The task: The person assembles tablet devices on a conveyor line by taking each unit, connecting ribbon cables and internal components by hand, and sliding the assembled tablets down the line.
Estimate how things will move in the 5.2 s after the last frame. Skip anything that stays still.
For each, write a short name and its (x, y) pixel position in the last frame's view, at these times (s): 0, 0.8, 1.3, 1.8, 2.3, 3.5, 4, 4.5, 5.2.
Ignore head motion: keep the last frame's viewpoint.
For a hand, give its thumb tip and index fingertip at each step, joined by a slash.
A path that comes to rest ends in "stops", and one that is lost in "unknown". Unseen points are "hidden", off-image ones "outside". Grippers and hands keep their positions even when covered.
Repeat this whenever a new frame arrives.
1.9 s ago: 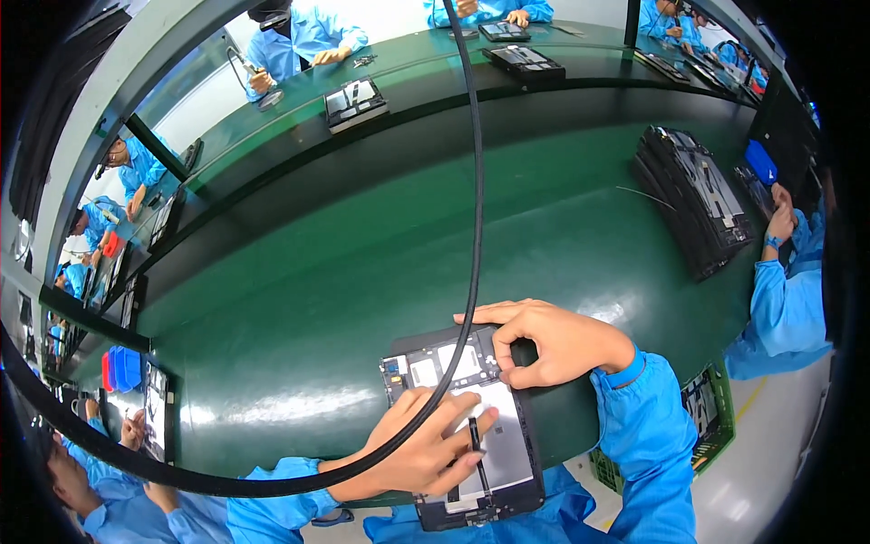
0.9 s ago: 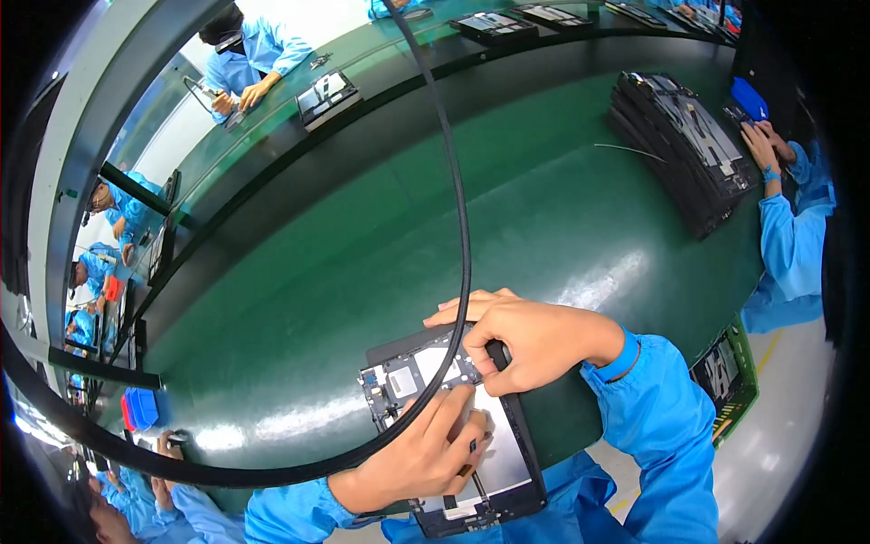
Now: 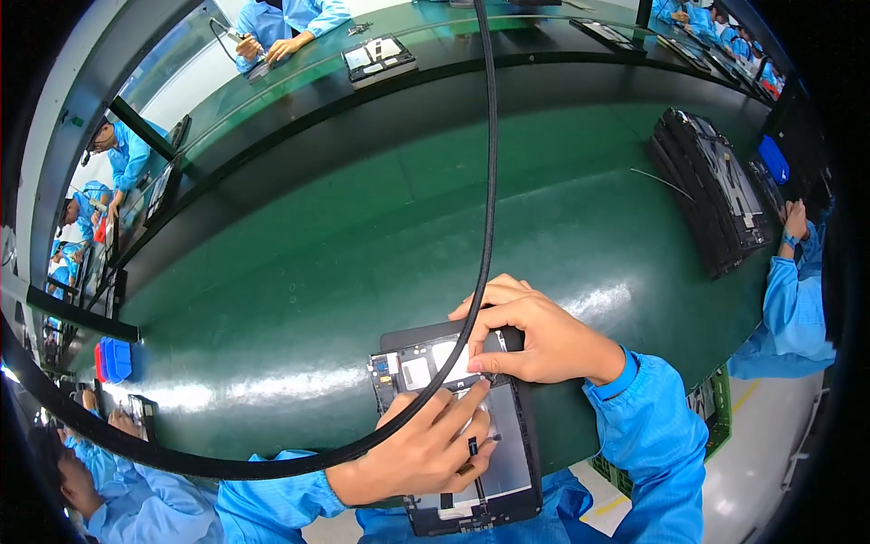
open tablet with ribbon cables: (455, 424) (451, 428) (456, 425) (461, 423) (467, 419) (467, 420) (452, 431) (448, 434) (428, 430)
left hand: (478, 443)/(483, 417) (479, 442)/(479, 414) (492, 444)/(479, 420) (363, 351)/(356, 342) (393, 379)/(393, 336) (416, 382)/(403, 372) (410, 389)/(401, 387) (405, 394)/(396, 389) (384, 477)/(399, 468)
right hand: (472, 372)/(479, 360) (492, 372)/(447, 333) (515, 380)/(447, 337) (512, 374)/(456, 312) (514, 366)/(475, 268) (496, 329)/(464, 262) (431, 361)/(398, 346) (431, 368)/(397, 355) (471, 401)/(484, 378)

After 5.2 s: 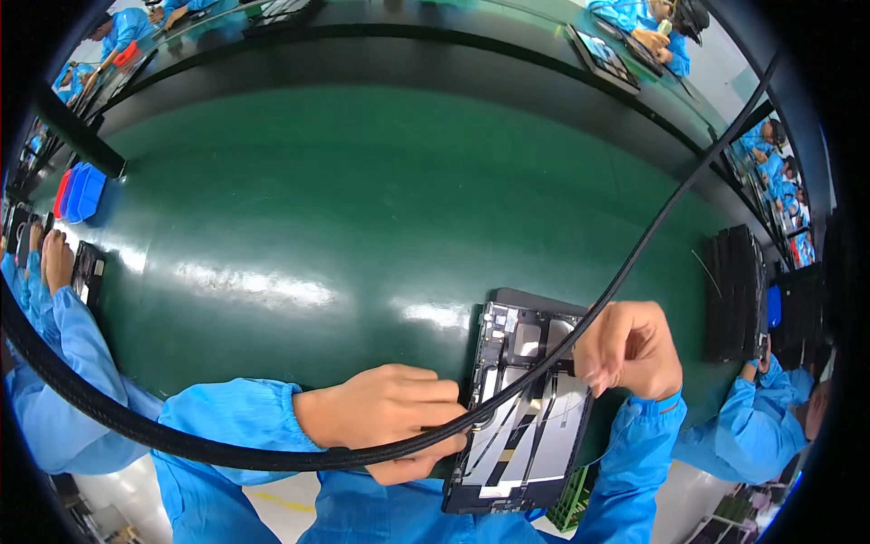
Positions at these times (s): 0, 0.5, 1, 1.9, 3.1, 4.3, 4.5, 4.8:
open tablet with ribbon cables: (525, 405) (538, 400) (544, 410) stops
left hand: (434, 446)/(455, 439) (420, 468)/(436, 456) (425, 442)/(454, 434) (427, 433)/(453, 428) (428, 441)/(439, 427) (453, 414)/(459, 370) (451, 412)/(463, 369) (457, 404)/(465, 363)
right hand: (588, 387)/(610, 370) (559, 360)/(587, 341) (527, 374)/(518, 362) (494, 402)/(496, 389) (500, 379)/(494, 373) (492, 363)/(491, 349) (497, 361)/(491, 339) (502, 354)/(496, 333)

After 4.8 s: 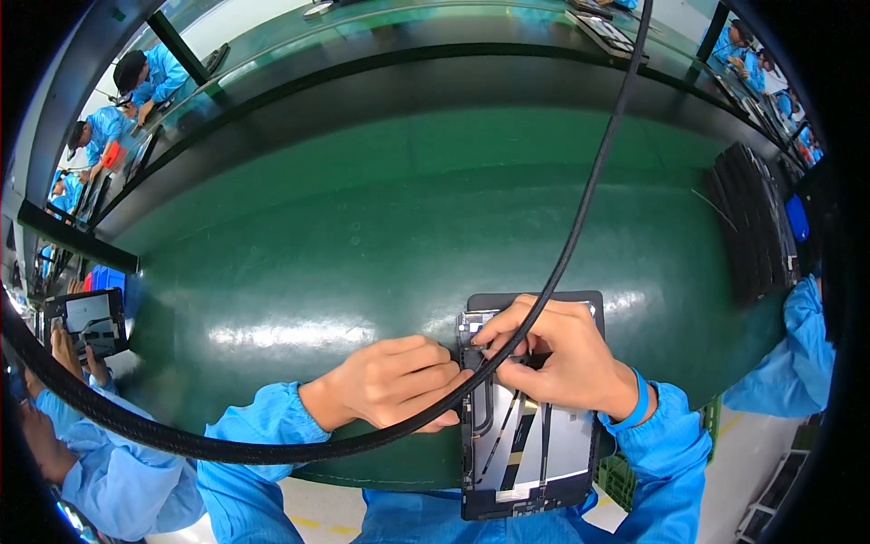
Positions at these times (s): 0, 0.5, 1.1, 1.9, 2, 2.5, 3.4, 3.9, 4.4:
open tablet with ribbon cables: (530, 407) (540, 413) (537, 390) (359, 100) (355, 102) (311, 135) stops
open tablet with ribbon cables: (769, 219) (769, 219) (769, 219) (765, 196) (765, 184) (550, 304) (544, 322) (565, 339) (565, 364)
left hand: (458, 414)/(465, 373) (455, 406)/(465, 371) (475, 475)/(542, 475) (435, 193)/(448, 173) (439, 197)/(453, 176) (456, 217)/(462, 200) (445, 234)/(458, 214) (481, 253)/(487, 230) (477, 270)/(482, 243)
right hand: (497, 356)/(484, 338) (490, 352)/(480, 336) (661, 189)/(666, 168) (757, 258)/(788, 210) (755, 253)/(787, 200) (554, 401)/(615, 299) unknown

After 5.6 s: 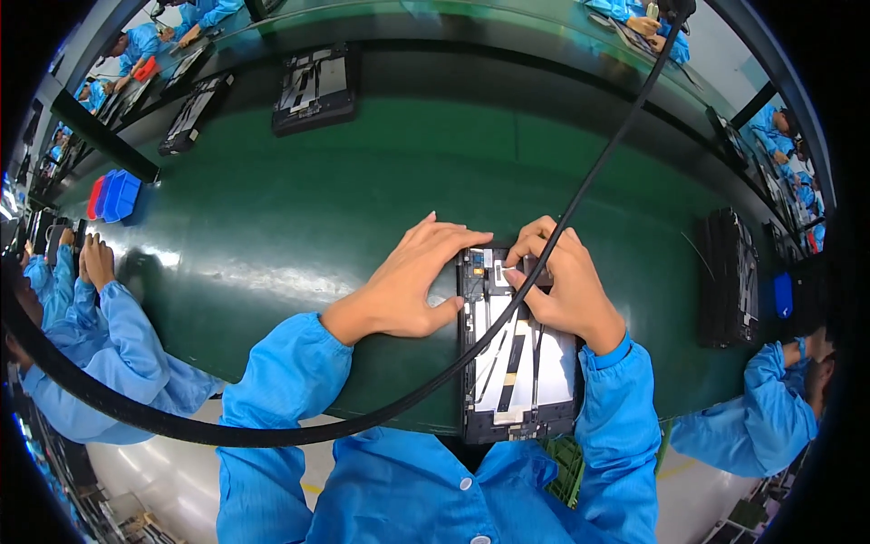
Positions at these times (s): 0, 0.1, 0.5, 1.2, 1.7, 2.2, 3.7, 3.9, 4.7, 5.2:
left hand: (454, 303)/(485, 237) (459, 308)/(485, 238) (465, 304)/(485, 233) (477, 304)/(494, 233) (458, 295)/(482, 246) (456, 321)/(470, 306) (515, 373)/(543, 352) (530, 359)/(551, 335) (529, 371)/(540, 337) (530, 372)/(546, 337)
right hand: (513, 275)/(517, 262) (509, 275)/(515, 265) (511, 264)/(515, 260) (503, 286)/(519, 282) (508, 301)/(520, 295) (511, 308)/(521, 305) (554, 301)/(563, 302) (557, 306)/(562, 303) (554, 303)/(556, 300) (538, 299)/(538, 285)

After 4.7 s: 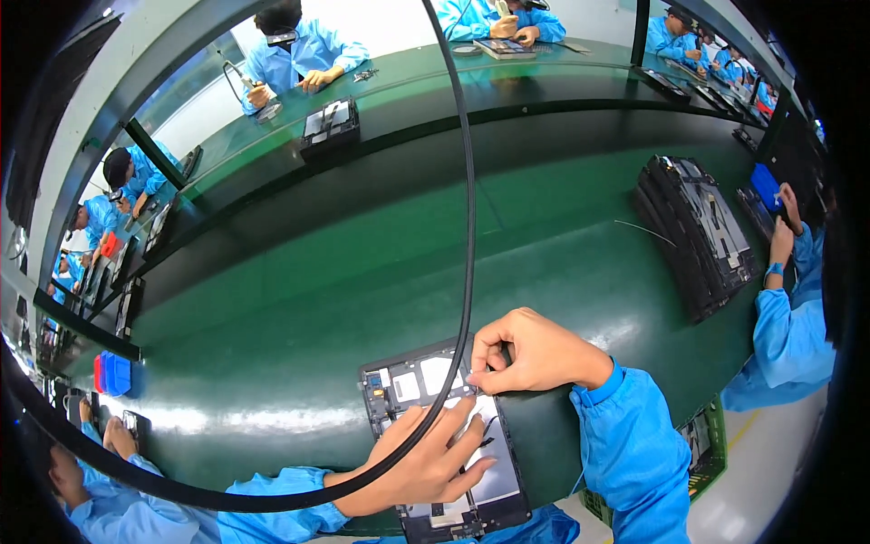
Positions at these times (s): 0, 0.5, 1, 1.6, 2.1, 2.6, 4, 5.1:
left hand: (483, 461)/(479, 426) (483, 463)/(486, 423) (480, 466)/(477, 423) (486, 463)/(465, 437) (464, 439)/(461, 423) (385, 452)/(386, 445) (405, 488)/(392, 469) (405, 487)/(394, 468)
right hand: (482, 386)/(488, 380) (461, 390)/(458, 375) (452, 388)/(453, 379) (486, 399)/(462, 354) (486, 396)/(462, 352) (457, 452)/(442, 441) (431, 437)/(408, 423) (405, 429)/(398, 421)

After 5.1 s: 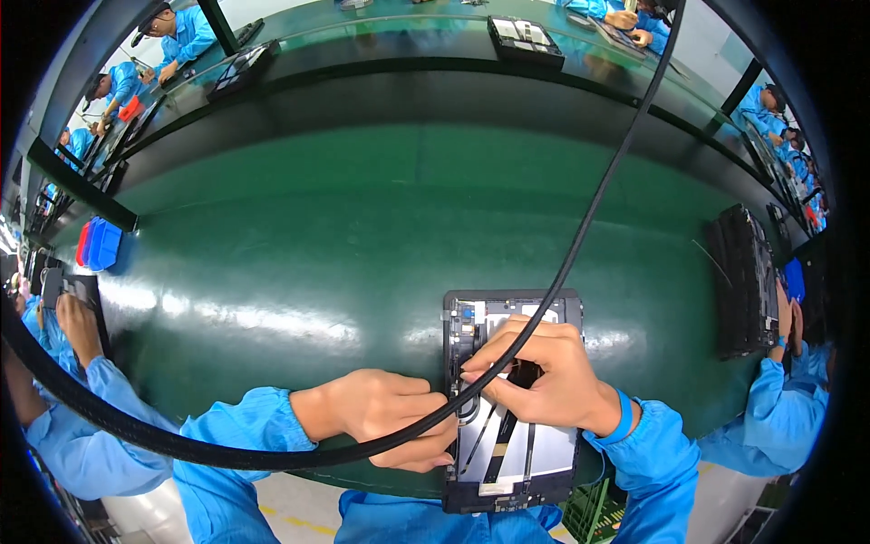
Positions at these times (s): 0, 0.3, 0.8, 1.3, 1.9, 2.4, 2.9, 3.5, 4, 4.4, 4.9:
open tablet with ribbon cables: (513, 403) (514, 402) (520, 400) (521, 400) (520, 399) (516, 399) (515, 400) (515, 402) (515, 403) (513, 403) (492, 396)
left hand: (451, 445)/(444, 422) (450, 452)/(436, 432) (453, 447)/(446, 418) (451, 451)/(448, 421) (455, 435)/(449, 408) (451, 411)/(449, 383) (446, 411)/(450, 386) (446, 398)/(449, 364) (446, 394)/(447, 365) (453, 387)/(445, 363) (293, 538)/(292, 536)
right hand: (473, 379)/(471, 369) (475, 376)/(477, 366) (483, 369)/(484, 357) (489, 368)/(489, 358) (483, 369)/(482, 356) (477, 371)/(471, 342) (478, 364)/(467, 338) (479, 355)/(468, 319) (484, 356)/(474, 319) (479, 346)/(473, 311) (524, 264)/(528, 240)

